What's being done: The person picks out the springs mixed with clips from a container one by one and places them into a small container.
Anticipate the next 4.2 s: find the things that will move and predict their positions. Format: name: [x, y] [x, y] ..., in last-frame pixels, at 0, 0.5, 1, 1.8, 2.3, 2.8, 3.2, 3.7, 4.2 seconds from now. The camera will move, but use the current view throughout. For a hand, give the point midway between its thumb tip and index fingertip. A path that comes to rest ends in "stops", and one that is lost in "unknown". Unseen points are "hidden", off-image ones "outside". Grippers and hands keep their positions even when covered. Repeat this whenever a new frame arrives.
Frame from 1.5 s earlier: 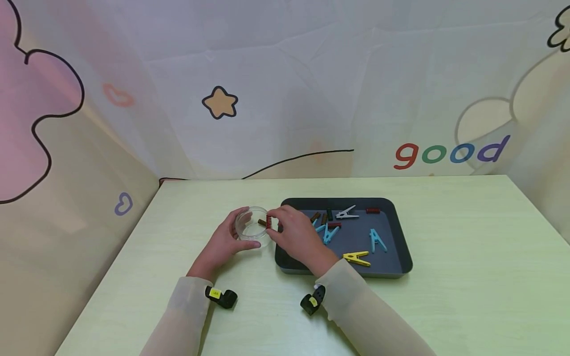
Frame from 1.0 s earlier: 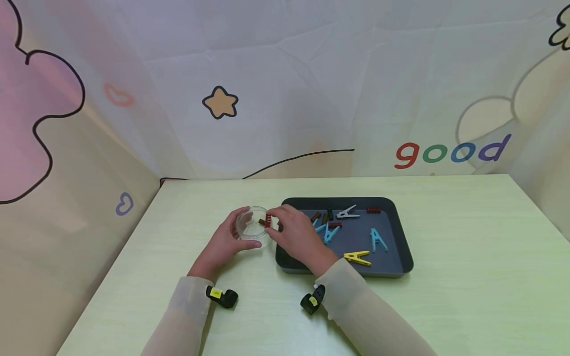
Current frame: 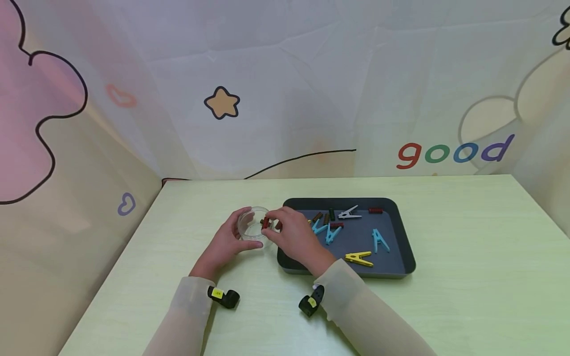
red coil spring: [265, 223] [249, 227] stops
right hand: [268, 222] [268, 221] [269, 220] [276, 214] [281, 213] [288, 212] [292, 213] [299, 213] [306, 210]

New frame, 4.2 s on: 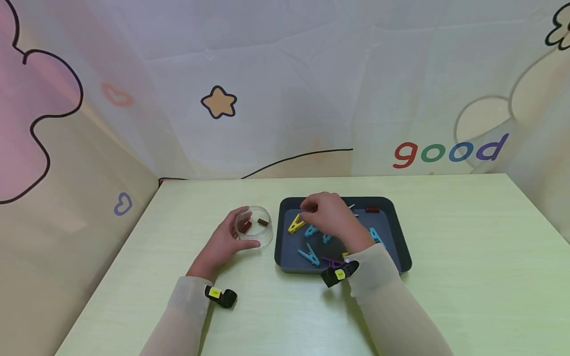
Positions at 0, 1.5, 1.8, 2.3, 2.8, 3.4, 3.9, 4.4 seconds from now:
right hand: [303, 210] [318, 208] [320, 209] [323, 212] [326, 215] [327, 217] [329, 220] [331, 223]

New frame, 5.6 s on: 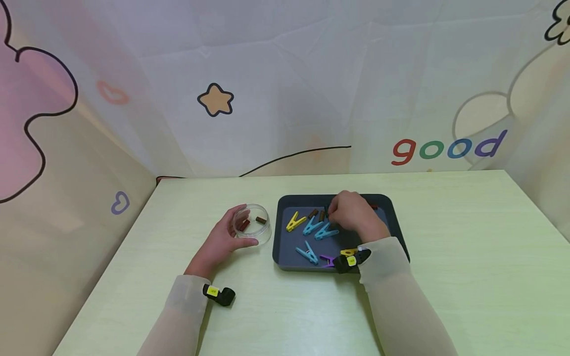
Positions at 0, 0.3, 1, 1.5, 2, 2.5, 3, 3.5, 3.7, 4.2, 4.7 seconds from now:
red coil spring: hidden hidden hidden [314, 199] [308, 198] [304, 197] [299, 197] [294, 199] [290, 199] [286, 200] [281, 203]
right hand: [330, 215] [327, 208] [321, 201] [315, 199] [309, 199] [305, 198] [300, 198] [295, 198] [292, 199] [288, 201] [283, 204]

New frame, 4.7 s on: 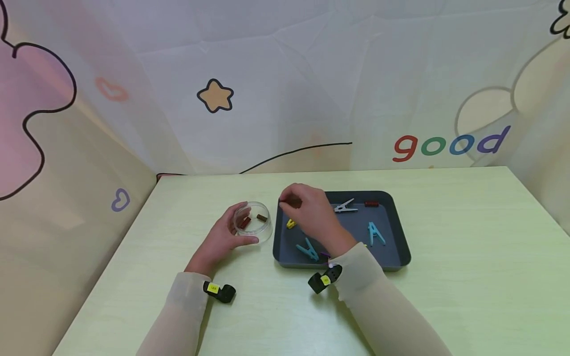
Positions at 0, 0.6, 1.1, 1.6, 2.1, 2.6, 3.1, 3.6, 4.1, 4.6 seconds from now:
red coil spring: [281, 201] [276, 207] [271, 211] [268, 213] [265, 216] [264, 218] [264, 219] [264, 219] [264, 221] [256, 224]
right hand: [284, 202] [277, 207] [273, 211] [270, 212] [268, 215] [266, 217] stops

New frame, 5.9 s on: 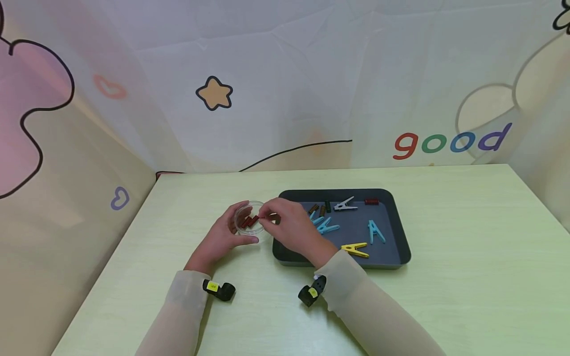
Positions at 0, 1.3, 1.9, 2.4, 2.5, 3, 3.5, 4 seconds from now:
right hand: [265, 217] [270, 207] [273, 203] [277, 200] [278, 199] [283, 194] [294, 185] [301, 181]

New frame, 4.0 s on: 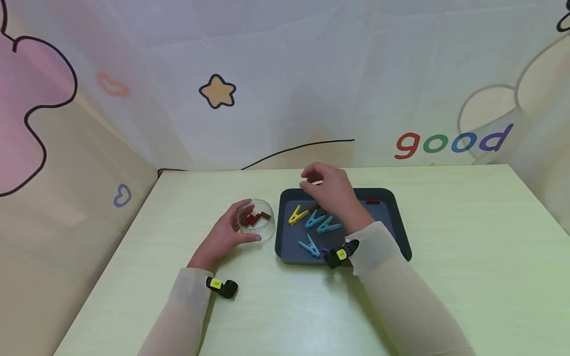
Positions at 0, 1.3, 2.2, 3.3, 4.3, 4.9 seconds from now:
right hand: [303, 180] [313, 185] [318, 188] [322, 193] [323, 198] [327, 202]

